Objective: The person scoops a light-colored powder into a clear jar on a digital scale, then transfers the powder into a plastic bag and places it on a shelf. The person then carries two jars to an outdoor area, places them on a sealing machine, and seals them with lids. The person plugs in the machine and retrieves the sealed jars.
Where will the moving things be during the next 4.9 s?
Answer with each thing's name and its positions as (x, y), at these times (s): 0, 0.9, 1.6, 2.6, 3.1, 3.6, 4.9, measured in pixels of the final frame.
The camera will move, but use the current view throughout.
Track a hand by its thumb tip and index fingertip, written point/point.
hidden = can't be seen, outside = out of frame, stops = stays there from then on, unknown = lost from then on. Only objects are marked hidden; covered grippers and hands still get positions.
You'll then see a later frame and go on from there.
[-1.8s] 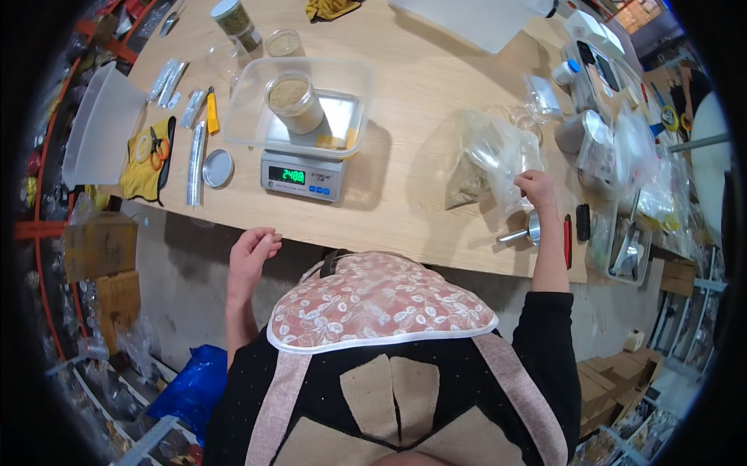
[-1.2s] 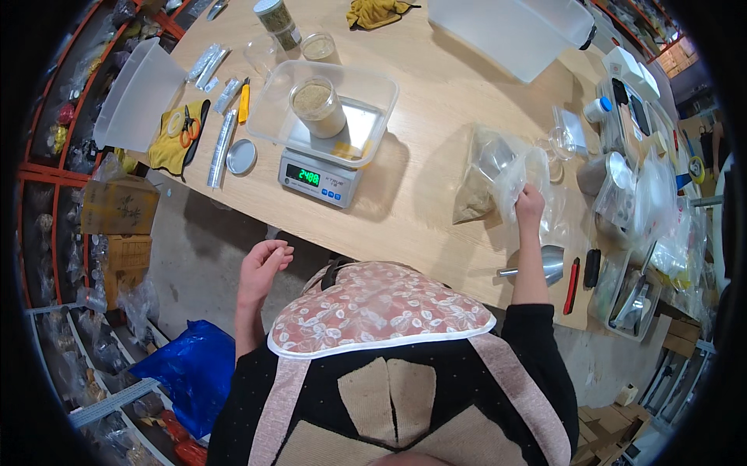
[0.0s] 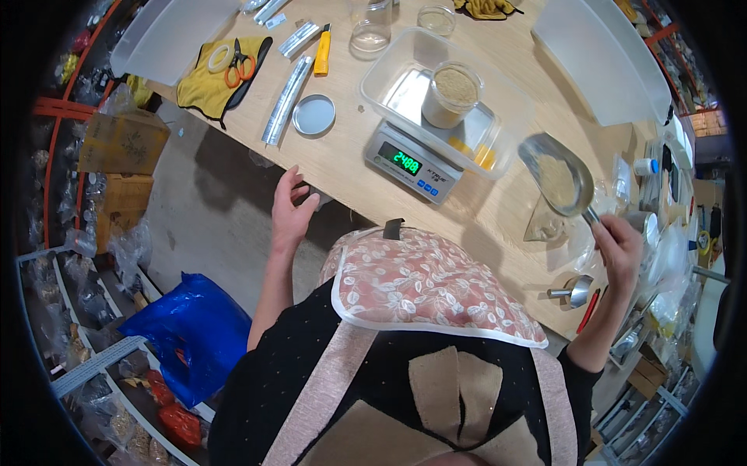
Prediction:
metal scoop: (558, 176) (515, 91) (536, 106) (500, 97) (511, 108) (531, 99) (543, 140)
left hand: (315, 196)/(295, 168) (291, 191)/(280, 178) (291, 189)/(282, 175) (292, 186)/(284, 173) (292, 189)/(283, 176) (301, 194)/(295, 181) (300, 197)/(296, 185)
right hand: (596, 227)/(595, 228) (570, 104)/(578, 108) (586, 135)/(587, 142) (553, 113)/(561, 117) (556, 140)/(554, 145) (563, 149)/(557, 148) (566, 196)/(563, 192)

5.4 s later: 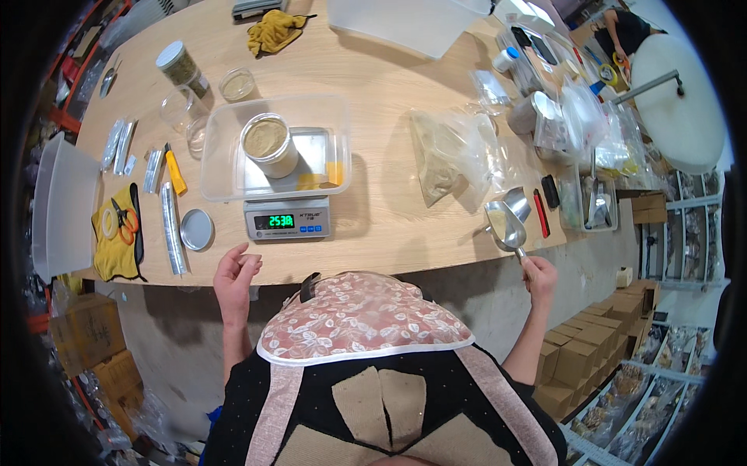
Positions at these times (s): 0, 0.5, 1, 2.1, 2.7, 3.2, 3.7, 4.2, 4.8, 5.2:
metal scoop: (505, 226) (478, 151) (501, 166) (538, 198) (534, 186) (534, 186) (534, 186) (534, 186) hidden hidden
large clear zip bag of tan powder: (449, 157) (449, 157) (449, 157) (470, 140) (423, 150) (438, 155) (459, 195) (309, 382) (180, 411) (119, 422)
left hand: (251, 261)/(246, 245) (274, 261)/(269, 245) (409, 201)/(403, 208) (449, 89)/(452, 90) (390, 153)/(388, 139) (411, 142)/(411, 137) (409, 188)/(418, 177) (248, 409)/(246, 399) (181, 455)/(171, 437) (132, 451)/(136, 454)
right hand: (525, 257)/(523, 263) (497, 170)/(501, 171) (519, 202)/(523, 196) (544, 233)/(548, 225) (523, 198)/(526, 190) (473, 146)/(465, 147) (524, 167)/(518, 155) (375, 389)/(357, 369) (169, 379)/(167, 373) (89, 398)/(90, 394)

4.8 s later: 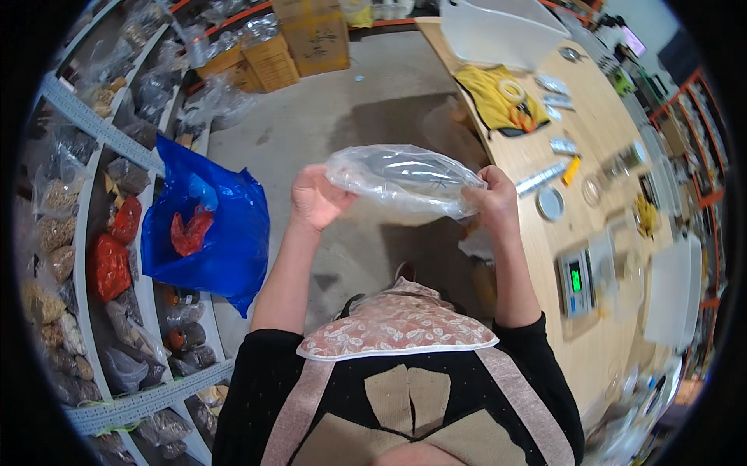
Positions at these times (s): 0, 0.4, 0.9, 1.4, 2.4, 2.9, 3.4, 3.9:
large clear zip bag of tan powder: (403, 184) (310, 61) (284, 35) outside outside outside (562, 19) (604, 44)
left hand: (320, 167)/(345, 157) (261, 74)/(257, 79) (261, 26)/(262, 30) outside outside outside (560, 13)/(560, 15) (603, 34)/(606, 38)
right hand: (471, 187)/(480, 187) (360, 32)/(363, 36) (331, 8)/(331, 10) outside outside outside (570, 21)/(571, 23) (613, 52)/(615, 54)

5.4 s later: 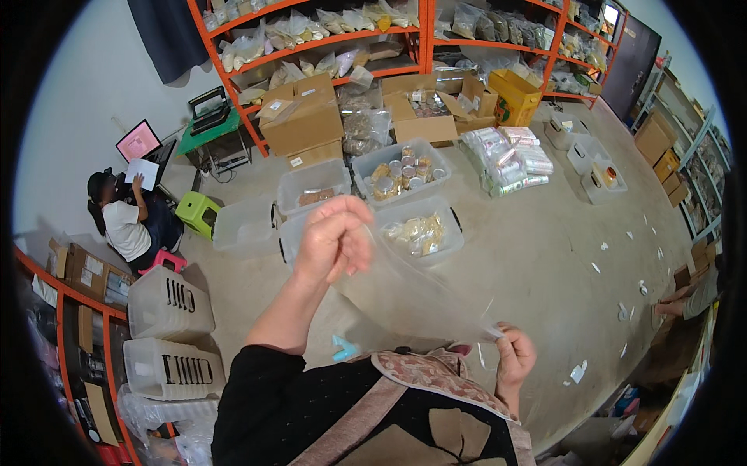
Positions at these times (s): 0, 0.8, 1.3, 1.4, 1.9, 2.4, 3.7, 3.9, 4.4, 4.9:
large clear zip bag of tan powder: (409, 294) (524, 120) (519, 76) (521, 70) (542, 74) (489, 49) (440, 33) (423, 59) (408, 65) (402, 53)
left hand: (350, 219)/(365, 218) (562, 143)/(559, 140) (559, 98)/(557, 95) (556, 90)/(554, 87) (535, 73)/(530, 74) (477, 56)/(474, 56) (432, 31)/(435, 35) (431, 35)/(434, 38) (409, 42)/(412, 43) (424, 113)/(428, 117)
right hand: (501, 339)/(499, 340) (568, 146)/(569, 142) (559, 98)/(560, 100) (557, 89)/(558, 90) (547, 68)/(547, 70) (507, 37)/(506, 43) (456, 31)/(450, 35) (451, 74)/(439, 70) (426, 64)/(425, 66) (418, 42)/(413, 45)

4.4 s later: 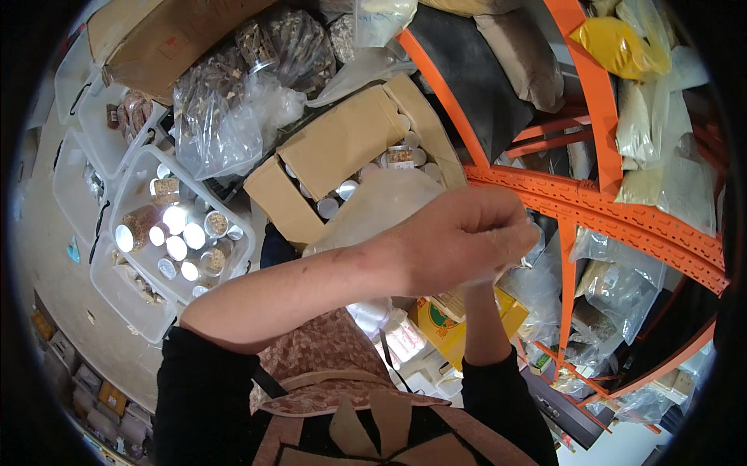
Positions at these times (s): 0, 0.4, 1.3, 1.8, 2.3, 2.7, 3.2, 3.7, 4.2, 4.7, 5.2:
large clear zip bag of tan powder: (385, 210) (505, 128) (537, 148) (561, 141) stops
small zip bag of cream powder with blue writing: (383, 19) (383, 19) (383, 19) (383, 19) (379, 16) (443, 27) (491, 77) (481, 78) stops
left hand: (518, 241)/(508, 257) (276, 261)/(272, 271) (297, 286)/(289, 290) (292, 278)/(285, 284) (297, 278)/(290, 284) (307, 275)/(302, 280) (308, 279)/(303, 285) (304, 279)/(299, 285) (306, 277)/(300, 282) (313, 277)/(307, 282) (315, 270)/(310, 277)
right hand: (461, 237)/(470, 216) (558, 195)/(547, 168) (566, 191)/(548, 186) (482, 87)/(479, 94) (385, 14)/(410, 20) (467, 38)/(464, 38) (491, 107)/(484, 99) (512, 54)/(523, 57) (493, 57)/(510, 51) (499, 57)/(515, 56) (513, 63)/(515, 63)

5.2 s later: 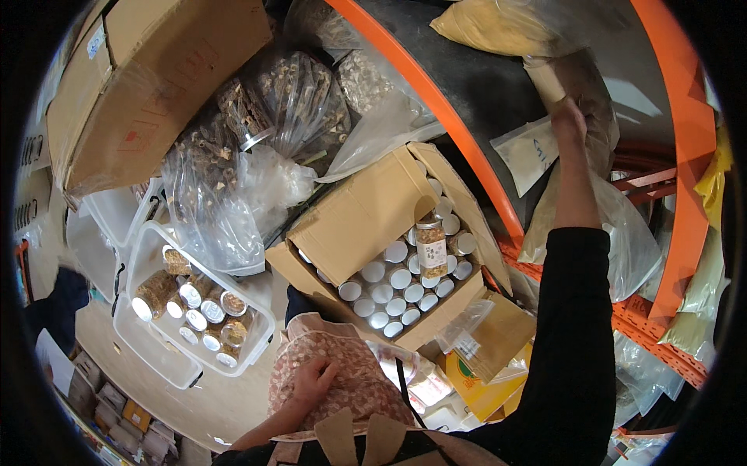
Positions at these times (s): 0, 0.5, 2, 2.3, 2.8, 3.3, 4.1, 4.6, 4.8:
left hand: (335, 366)/(331, 370) (330, 368)/(326, 372) outside outside outside outside (104, 436)/(103, 435) unknown
right hand: (559, 106)/(560, 104) (551, 104)/(556, 104) (264, 449)/(265, 436) (189, 437)/(187, 423) (172, 463)/(171, 455) (117, 422)/(116, 413) unknown

